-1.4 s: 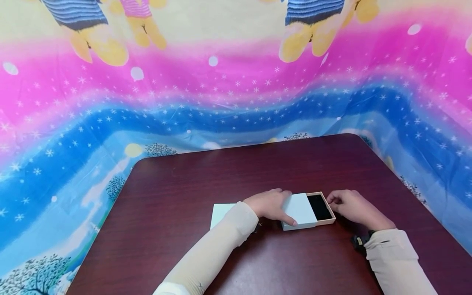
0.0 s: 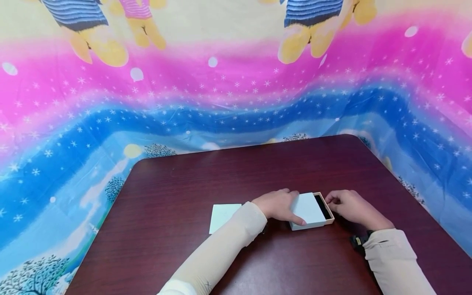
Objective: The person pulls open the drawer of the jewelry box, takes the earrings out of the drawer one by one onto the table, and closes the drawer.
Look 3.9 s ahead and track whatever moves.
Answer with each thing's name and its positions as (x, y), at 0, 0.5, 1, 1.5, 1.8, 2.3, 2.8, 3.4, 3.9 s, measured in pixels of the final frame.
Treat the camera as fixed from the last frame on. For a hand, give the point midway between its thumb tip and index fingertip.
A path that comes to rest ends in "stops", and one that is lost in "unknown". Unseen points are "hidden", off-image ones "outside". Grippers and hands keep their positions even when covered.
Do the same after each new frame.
left hand: (305, 211) (308, 209) (310, 209) (311, 209) (312, 208) (313, 209) (315, 208) (313, 205) unknown

